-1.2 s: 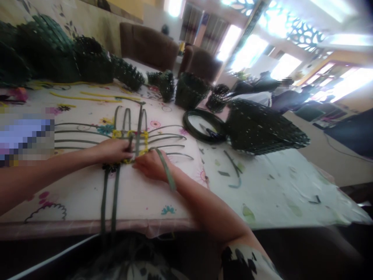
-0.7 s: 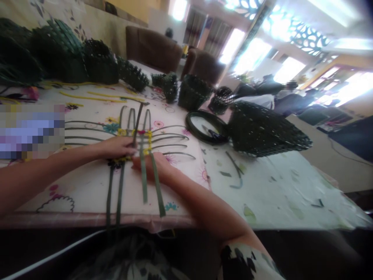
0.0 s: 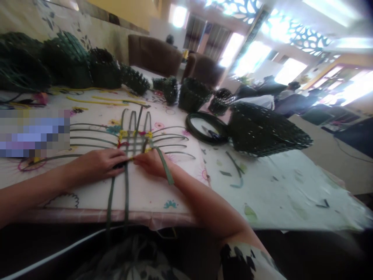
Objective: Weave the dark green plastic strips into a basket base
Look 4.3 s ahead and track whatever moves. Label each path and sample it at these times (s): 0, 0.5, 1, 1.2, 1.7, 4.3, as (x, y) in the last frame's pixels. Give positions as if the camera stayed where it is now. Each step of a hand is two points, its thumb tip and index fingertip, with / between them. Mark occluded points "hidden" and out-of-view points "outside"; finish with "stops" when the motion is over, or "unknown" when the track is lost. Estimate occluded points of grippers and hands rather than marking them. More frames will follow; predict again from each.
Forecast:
right hand: (135, 162)/(137, 165) (135, 162)/(138, 165) (136, 163)/(138, 165) (130, 167)/(131, 168) (129, 164)/(129, 165) (128, 166)/(127, 166)

